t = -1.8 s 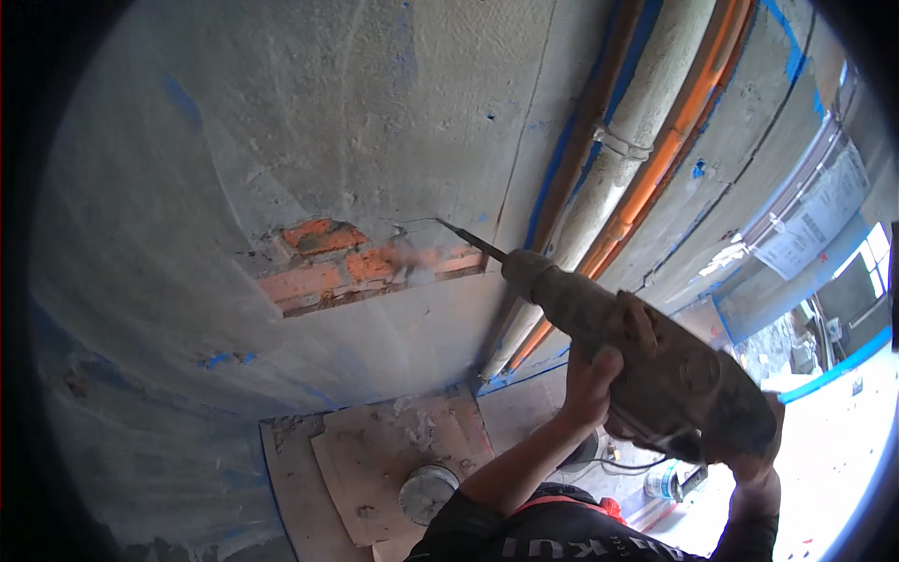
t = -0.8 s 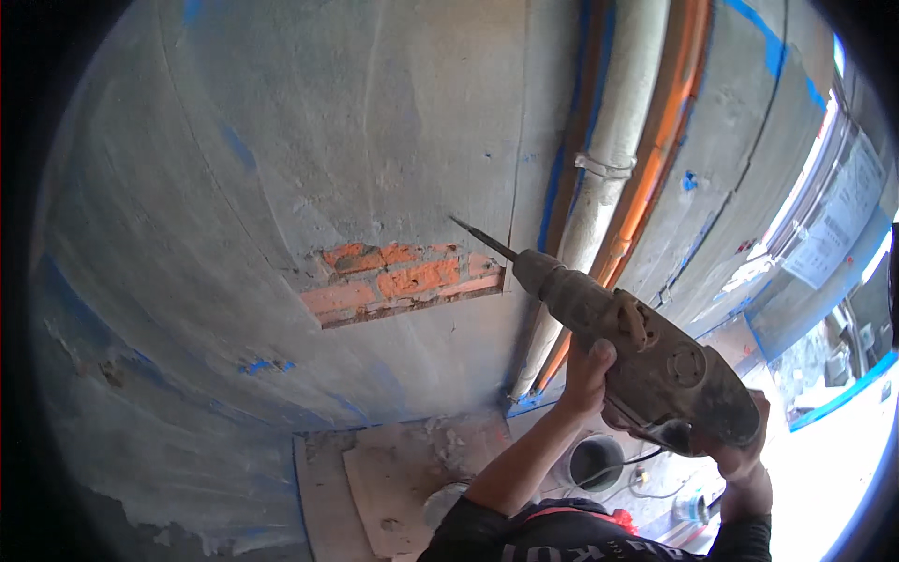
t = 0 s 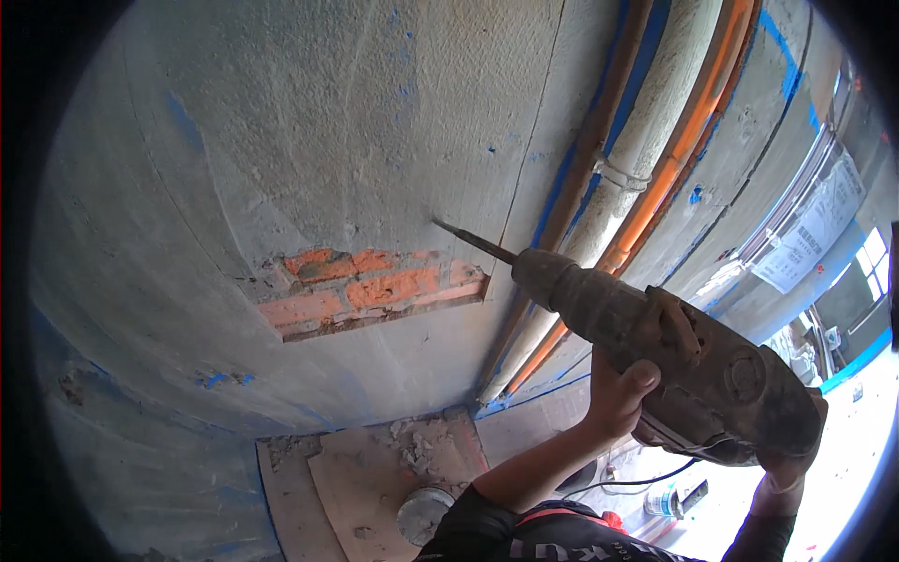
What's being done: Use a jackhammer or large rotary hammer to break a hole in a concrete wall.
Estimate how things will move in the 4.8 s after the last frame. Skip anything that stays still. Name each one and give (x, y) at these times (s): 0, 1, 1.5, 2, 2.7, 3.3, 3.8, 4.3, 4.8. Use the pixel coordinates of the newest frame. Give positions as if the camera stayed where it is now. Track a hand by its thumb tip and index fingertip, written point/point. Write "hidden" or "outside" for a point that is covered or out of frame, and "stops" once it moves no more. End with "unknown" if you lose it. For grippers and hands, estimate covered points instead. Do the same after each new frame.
dusty gray rotary hammer with chisel bit: (667, 351) (694, 346) (697, 319) (711, 281) (655, 419) (634, 402) (668, 421) (689, 387) (698, 367)
left hand: (637, 375)/(639, 311) (625, 307)/(644, 269) (644, 275)/(666, 247) (646, 235)/(656, 210) (637, 424)/(615, 379) (612, 397)/(609, 360) (645, 417)/(650, 365) (612, 366)/(665, 316) (617, 343)/(682, 289)
right hand: (748, 443)/(789, 393) (762, 390)/(760, 363) (786, 345)/(779, 324) (806, 283)/(791, 272) (703, 484)/(695, 475) (677, 483)/(677, 466) (712, 508)/(713, 486) (747, 500)/(797, 443) (774, 473)/(814, 408)

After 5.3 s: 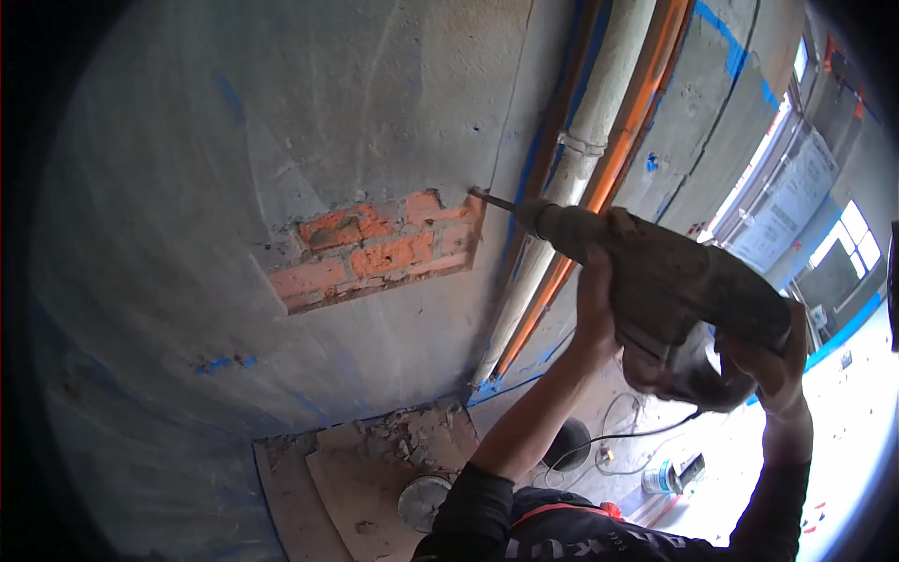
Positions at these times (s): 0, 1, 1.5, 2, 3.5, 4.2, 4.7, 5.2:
dusty gray rotary hammer with chisel bit: (652, 281) (664, 265) (690, 241) (697, 192) (671, 267) (548, 468) (494, 499) (518, 545)
left hand: (586, 253)/(633, 231) (601, 247)/(642, 212) (612, 200)/(651, 171) (591, 163)/(638, 117) (597, 241)/(630, 203) (508, 463)/(526, 455) outside outside
right hand: (735, 352)/(750, 306) (776, 367)/(806, 298) (806, 301)/(803, 254) (812, 188)/(794, 186) (758, 311)/(770, 270) (586, 464)/(582, 464) (516, 513)/(520, 505) (534, 542)/(535, 539)

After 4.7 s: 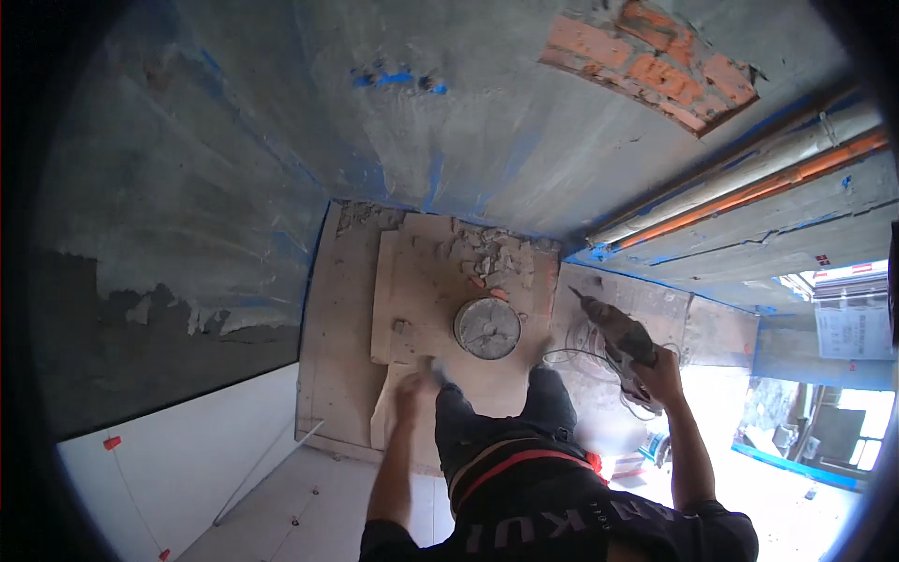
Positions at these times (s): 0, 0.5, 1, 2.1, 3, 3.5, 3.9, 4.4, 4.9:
dusty gray rotary hammer with chisel bit: (625, 341) (589, 406) (561, 402) (724, 264) (793, 167) (783, 147) (784, 153) (797, 158) (824, 193)
left hand: (423, 383)/(426, 379) (369, 364)/(363, 364) (401, 96)/(396, 95) outside (718, 64)/(775, 135) (707, 57)/(768, 118) (704, 54)/(766, 111) (722, 71)/(774, 125) (767, 94)/(812, 161)
right hand: (639, 365)/(642, 360) (606, 410)/(605, 409) (562, 397)/(566, 405) (729, 318)/(720, 344) (836, 331)/(834, 291) (841, 298)/(834, 266) (838, 303)/(828, 267) (852, 294)/(845, 258) (856, 340)/(854, 315)

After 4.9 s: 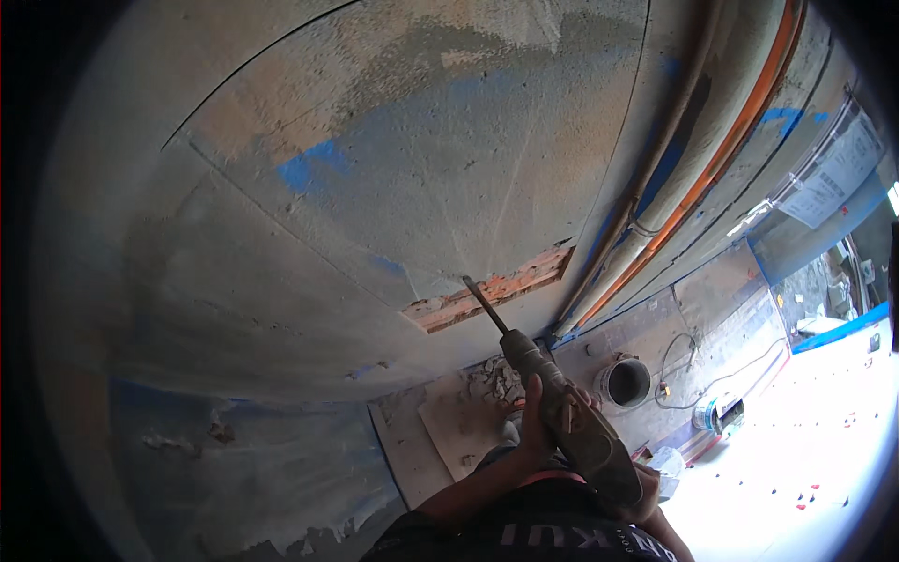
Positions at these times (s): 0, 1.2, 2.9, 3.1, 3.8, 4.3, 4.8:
dusty gray rotary hammer with chisel bit: (579, 421) (584, 418) (598, 412) (592, 413) (617, 371) (617, 366) (618, 355)
left hand: (528, 379)/(579, 387) (526, 373)/(577, 379) (543, 353)/(599, 364) (537, 354)/(593, 366) (547, 329)/(604, 329) (545, 317)/(598, 315) (546, 306)/(602, 299)
right hand: (605, 493)/(610, 477) (615, 485)/(620, 463) (617, 490)/(628, 472) (611, 485)/(621, 467) (658, 456)/(665, 424) (656, 437)/(665, 416) (673, 425)/(680, 401)

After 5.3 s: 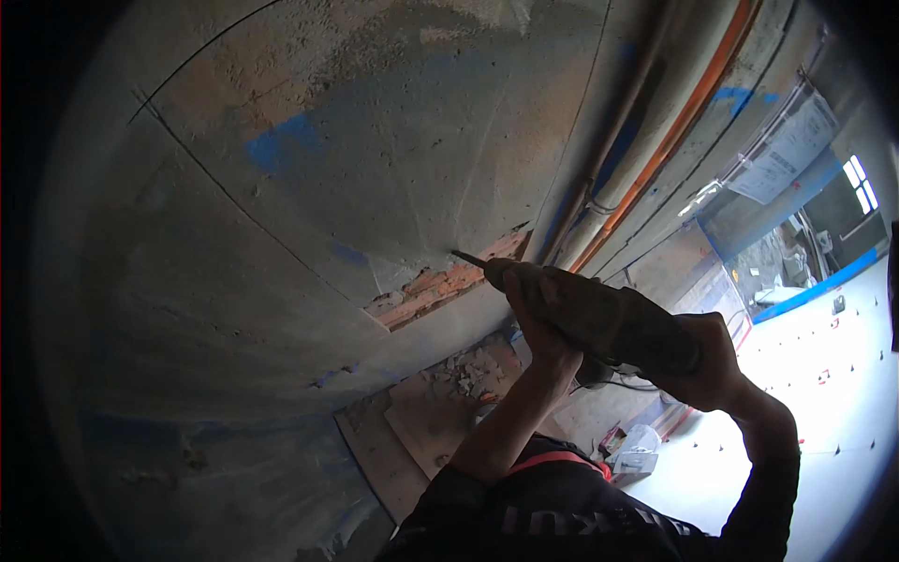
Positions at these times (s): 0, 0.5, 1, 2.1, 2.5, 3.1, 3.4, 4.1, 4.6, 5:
dusty gray rotary hammer with chisel bit: (590, 316) (585, 319) (554, 382) (601, 375) (606, 372) (608, 359) (606, 356) (608, 343) stops
left hand: (510, 284)/(553, 270) (500, 290)/(553, 276) (503, 329)/(546, 341) (544, 325)/(594, 331) (540, 322)/(596, 320) (540, 308)/(601, 311) (540, 306)/(598, 310) (534, 300)/(597, 297) (534, 298)/(589, 292) (523, 301)/(582, 294)
right hand: (653, 378)/(655, 353) (638, 387)/(642, 361) (581, 444)/(582, 426) (628, 443)/(634, 429) (636, 445)/(641, 423) (642, 433)/(650, 408) (638, 439)/(650, 413) (646, 438)/(658, 405) (645, 434)/(656, 397) (650, 417)/(659, 387)

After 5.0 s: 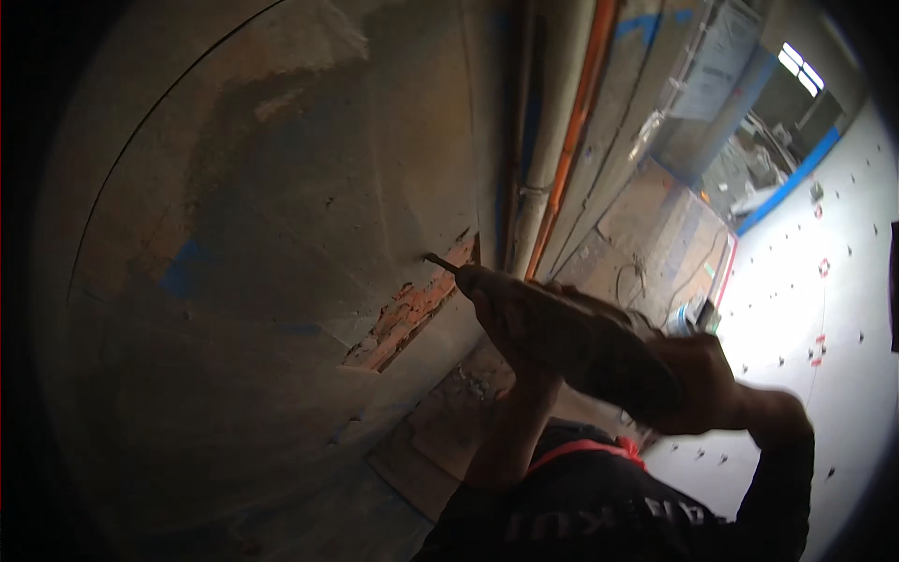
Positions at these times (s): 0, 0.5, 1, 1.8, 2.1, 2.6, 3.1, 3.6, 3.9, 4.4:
dusty gray rotary hammer with chisel bit: (565, 337) (564, 335) (553, 333) (557, 363) (589, 383) (589, 350) (600, 324) (598, 299) (589, 322) (580, 394)
left hand: (472, 319)/(526, 294) (473, 307)/(529, 290) (471, 320)/(524, 284) (497, 327)/(545, 326) (523, 349)/(574, 345) (518, 310)/(574, 306) (519, 297)/(581, 280) (506, 276)/(565, 251) (512, 289)/(565, 280) (528, 364)/(563, 364)
right hand: (630, 406)/(630, 373) (630, 406)/(631, 376) (624, 414)/(624, 375) (598, 413)/(597, 400) (635, 434)/(633, 420) (636, 411)/(636, 395) (666, 391)/(668, 360) (667, 366)/(666, 330) (643, 386)/(642, 361) (623, 437)/(624, 425)

